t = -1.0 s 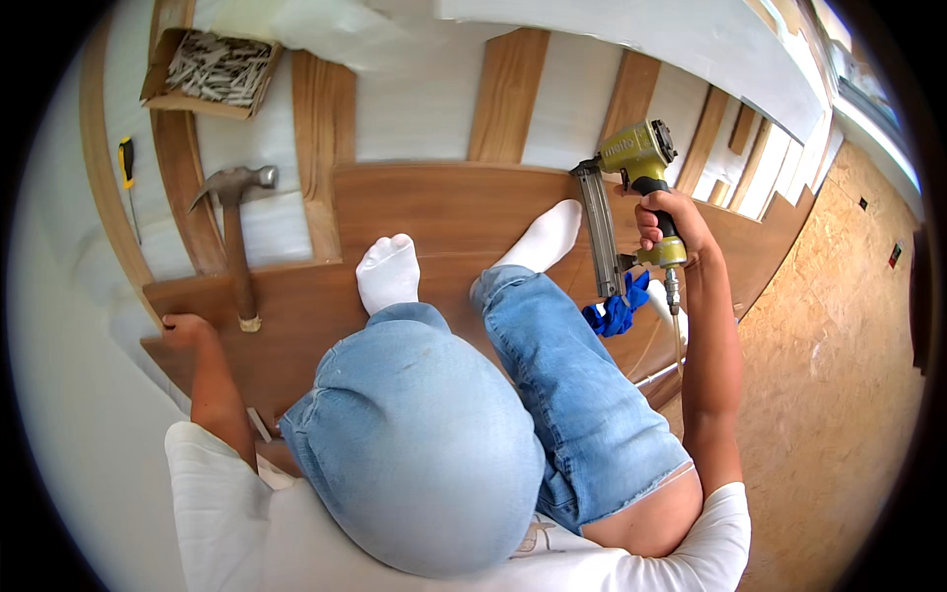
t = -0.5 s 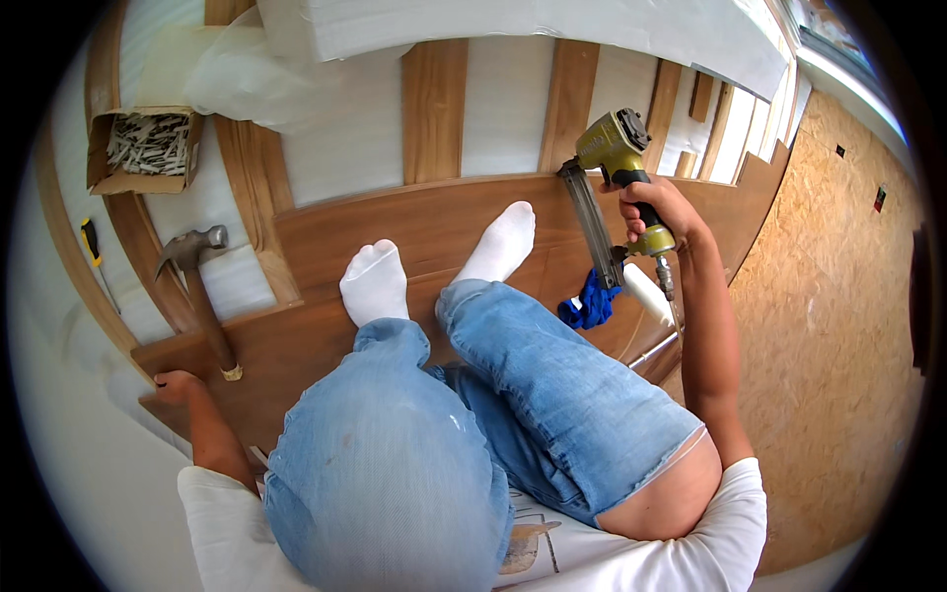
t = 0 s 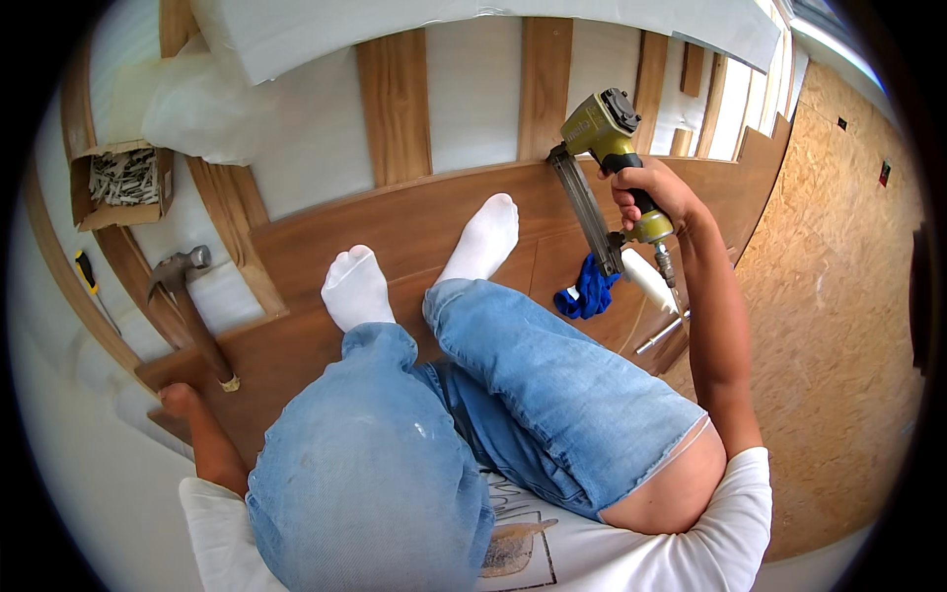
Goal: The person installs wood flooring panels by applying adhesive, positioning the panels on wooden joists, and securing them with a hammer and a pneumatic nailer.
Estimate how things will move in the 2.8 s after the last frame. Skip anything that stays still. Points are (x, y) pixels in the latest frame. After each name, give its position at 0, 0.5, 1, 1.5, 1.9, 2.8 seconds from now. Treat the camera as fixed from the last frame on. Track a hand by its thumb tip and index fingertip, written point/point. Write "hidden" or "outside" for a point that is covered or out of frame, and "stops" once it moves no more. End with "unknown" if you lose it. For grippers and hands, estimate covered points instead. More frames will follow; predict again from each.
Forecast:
green pneumatic nailer: (608, 152) (624, 157) (673, 157) (677, 157) (687, 155) (713, 157)
left hand: (159, 390)/(163, 389) (148, 389)/(152, 388) (248, 319)/(239, 299) (368, 284)/(377, 271) (366, 277)/(371, 266) (357, 277)/(361, 268)
right hand: (620, 180)/(607, 179) (633, 179)/(619, 177) (681, 172)/(669, 171) (685, 174)/(675, 172) (692, 171)/(684, 171) (718, 168)/(704, 167)

